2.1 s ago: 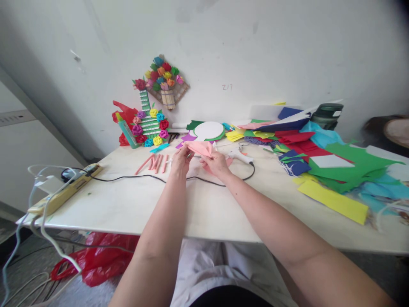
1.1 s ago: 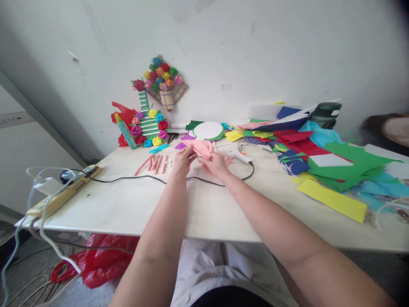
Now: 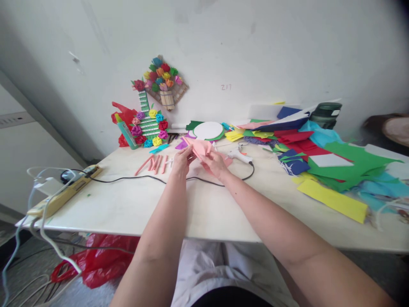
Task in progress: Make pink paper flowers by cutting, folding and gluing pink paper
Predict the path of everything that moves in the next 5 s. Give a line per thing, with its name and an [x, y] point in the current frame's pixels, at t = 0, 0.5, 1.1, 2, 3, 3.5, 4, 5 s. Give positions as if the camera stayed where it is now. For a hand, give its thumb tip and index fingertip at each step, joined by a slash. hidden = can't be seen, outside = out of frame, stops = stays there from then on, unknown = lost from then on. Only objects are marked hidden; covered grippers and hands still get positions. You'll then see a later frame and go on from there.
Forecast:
pink paper sheet: [201, 149] [204, 151] [204, 151] [205, 153] [205, 154] [194, 145] [194, 145] [199, 149]
left hand: [192, 147]/[193, 148] [194, 147]/[195, 150] [194, 147]/[195, 149] [194, 149]/[195, 149] [187, 144]/[189, 144] [181, 142]/[187, 139] [179, 142]/[187, 139] [183, 144]/[184, 143]
right hand: [201, 155]/[201, 158] [205, 153]/[205, 157] [206, 155]/[205, 157] [211, 154]/[208, 151] [216, 159]/[215, 159] [204, 168]/[203, 159] [203, 158]/[206, 154] unknown

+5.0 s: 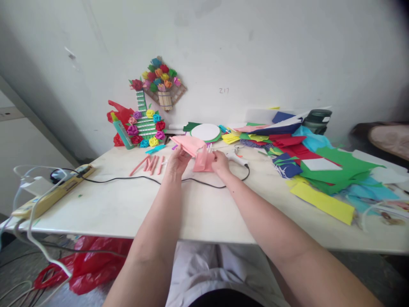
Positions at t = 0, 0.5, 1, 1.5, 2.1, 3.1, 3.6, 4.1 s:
pink paper sheet: [196, 151] [201, 158] [201, 158] [189, 141] [190, 143] [194, 148] [197, 156] [198, 155]
black-handled scissors: [214, 158] [214, 158] [209, 158] [205, 159] [205, 162] [241, 134] [208, 150] [211, 149]
left hand: [180, 145]/[181, 144] [190, 150]/[191, 151] [197, 152]/[194, 156] [179, 143]/[181, 144] [178, 143]/[181, 145] [186, 147]/[187, 149] [192, 150]/[190, 152] [192, 150]/[190, 153]

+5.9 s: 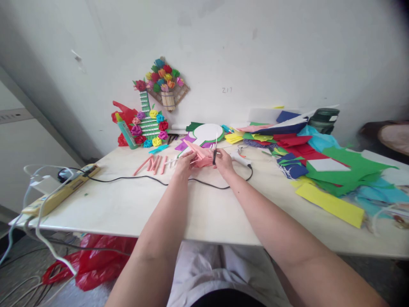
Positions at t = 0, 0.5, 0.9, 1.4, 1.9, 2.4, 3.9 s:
black-handled scissors: [215, 152] [212, 156] [213, 161] [215, 164] [220, 159] [219, 166] [213, 162]
left hand: [197, 153]/[195, 152] [196, 152]/[193, 151] [190, 152]/[187, 151] [189, 151]/[188, 152] [191, 152]/[190, 152] stops
right hand: [211, 151]/[210, 150] [206, 157]/[208, 158] [210, 164]/[216, 168] [214, 167]/[219, 171] [213, 160]/[221, 165] [217, 169]/[223, 171] [210, 167]/[215, 169]

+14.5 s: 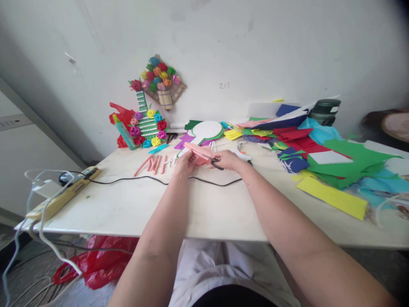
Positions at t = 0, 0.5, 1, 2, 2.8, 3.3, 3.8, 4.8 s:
right hand: [210, 166]/[211, 163] [211, 165]/[211, 161] [210, 165]/[211, 162] [209, 165]/[213, 162] [209, 165]/[214, 149] [209, 166]/[212, 145] [208, 166]/[207, 158] [207, 166]/[209, 162]

